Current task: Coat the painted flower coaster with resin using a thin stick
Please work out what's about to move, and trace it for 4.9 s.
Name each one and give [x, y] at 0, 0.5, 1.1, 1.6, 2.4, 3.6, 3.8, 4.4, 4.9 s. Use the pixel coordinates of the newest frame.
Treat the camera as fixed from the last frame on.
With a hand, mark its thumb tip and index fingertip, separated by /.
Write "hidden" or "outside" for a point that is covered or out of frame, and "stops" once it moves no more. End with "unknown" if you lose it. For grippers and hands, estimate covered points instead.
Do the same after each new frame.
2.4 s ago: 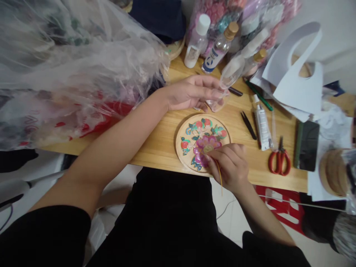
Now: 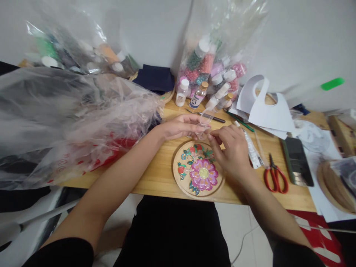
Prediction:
thin yellow stick: [225, 143] [225, 142] [228, 208] [218, 204] [216, 204] [227, 166] [223, 163] [217, 190] [222, 195]
left hand: [205, 131]/[208, 127] [205, 131]/[208, 127] [206, 124]/[206, 125] [205, 125]/[207, 126] [205, 125]/[208, 125] [207, 125]/[207, 125] [206, 130]/[206, 127] stops
right hand: [209, 136]/[208, 139] [214, 137]/[216, 143] [208, 182]/[208, 184] [203, 182]/[204, 183] [201, 182]/[202, 182] [222, 170]/[220, 172] [223, 171]/[221, 171] [215, 198]/[213, 199] [219, 199]/[218, 199]

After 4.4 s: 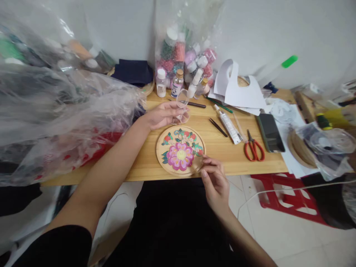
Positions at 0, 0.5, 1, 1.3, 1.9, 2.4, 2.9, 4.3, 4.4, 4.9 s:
round wooden coaster with painted flower: [180, 151] [180, 151] [180, 151] [180, 151] [179, 158] stops
thin yellow stick: [204, 165] [207, 168] [200, 123] [203, 117] [196, 128] [195, 130] [205, 117] [204, 122] [204, 128] [191, 158]
left hand: [183, 113]/[187, 111] [183, 112]/[186, 110] [182, 108]/[186, 108] [182, 105]/[186, 108] [183, 103]/[187, 107] [183, 105]/[187, 108] [183, 114]/[187, 112] [185, 111]/[190, 111] stops
right hand: [202, 172]/[200, 173] [206, 172]/[204, 171] [197, 127]/[198, 131] [191, 128]/[192, 132] [193, 128]/[194, 131] [193, 133]/[193, 133] [197, 120]/[197, 121] [195, 123]/[196, 125] [193, 129]/[194, 129] [180, 146]/[181, 145]

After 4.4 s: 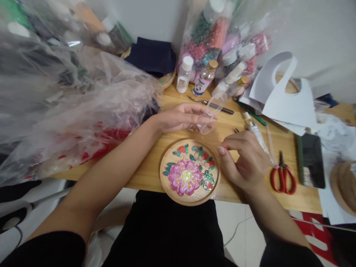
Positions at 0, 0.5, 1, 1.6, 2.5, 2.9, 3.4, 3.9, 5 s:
thin yellow stick: [232, 151] [204, 180] [204, 179] [210, 176] [223, 141] [230, 141] [211, 182] [204, 181] [229, 142]
right hand: [216, 148]/[218, 150] [193, 161]/[194, 160] [192, 160]/[193, 160] [196, 160]/[196, 161] [211, 137]/[212, 142] [217, 137]/[217, 141] [197, 164]/[195, 162] [194, 163]/[190, 160] [215, 137]/[214, 139]

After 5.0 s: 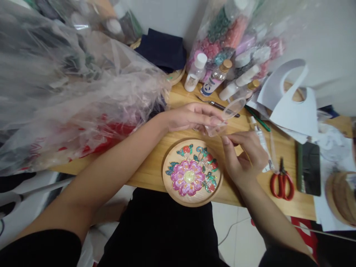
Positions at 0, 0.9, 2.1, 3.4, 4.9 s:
thin yellow stick: [238, 145] [248, 145] [208, 182] [231, 142] [211, 175]
left hand: [223, 125]/[225, 122] [224, 128]/[225, 125] [220, 115]/[224, 120] [224, 131]/[225, 128] [225, 114]/[224, 121]
right hand: [223, 139]/[222, 141] [227, 140]/[226, 145] [197, 162]/[195, 160] [220, 138]/[220, 144] [200, 157]/[200, 158]

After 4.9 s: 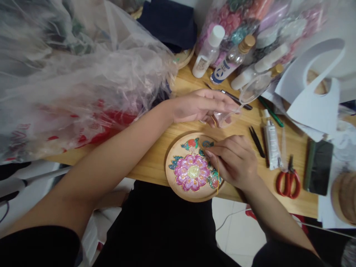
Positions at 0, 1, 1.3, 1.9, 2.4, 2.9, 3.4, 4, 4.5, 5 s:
small clear plastic resin cup with hinged lid: [223, 116] [226, 123] [226, 124] [224, 116] [223, 117] [223, 117] [224, 117] [227, 124] [227, 123] [226, 118]
thin yellow stick: [218, 172] [244, 141] [241, 139] [238, 174] [219, 173] [217, 174] [224, 175] [247, 139] [243, 139] [257, 154]
left hand: [241, 105]/[237, 113] [239, 123]/[240, 121] [238, 126]/[240, 121] [239, 109]/[238, 112] [238, 107]/[239, 113] [232, 108]/[239, 113] [239, 106]/[238, 113] [239, 126]/[239, 121] [241, 125]/[239, 120] [238, 115]/[240, 114]
right hand: [207, 152]/[206, 153] [231, 134]/[231, 139] [229, 134]/[229, 139] [217, 154]/[217, 155] [207, 152]/[207, 153] [207, 153]/[208, 153] [211, 152]/[211, 153] [237, 132]/[234, 138] [231, 134]/[229, 138] [236, 149]/[237, 153]

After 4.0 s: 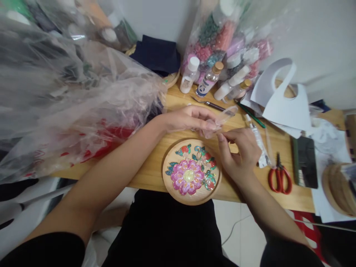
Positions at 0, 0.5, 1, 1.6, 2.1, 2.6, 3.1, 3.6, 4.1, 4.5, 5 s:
thin yellow stick: [229, 141] [226, 142] [236, 152] [205, 185] [205, 183] [236, 164] [227, 143] [235, 142] [212, 189] [205, 189] [206, 186]
left hand: [218, 131]/[221, 126] [219, 130]/[220, 126] [216, 122]/[221, 121] [216, 120]/[220, 122] [214, 118]/[221, 121] [216, 121]/[221, 123] [217, 132]/[221, 128] [217, 131]/[221, 125] [216, 118]/[221, 120] stops
right hand: [220, 136]/[219, 141] [216, 138]/[215, 142] [221, 151]/[221, 153] [198, 164]/[197, 165] [198, 163]/[198, 163] [216, 149]/[218, 152] [218, 139]/[219, 144] [220, 138]/[221, 144] [201, 163]/[203, 165] [198, 164]/[199, 167] [198, 162]/[200, 165]

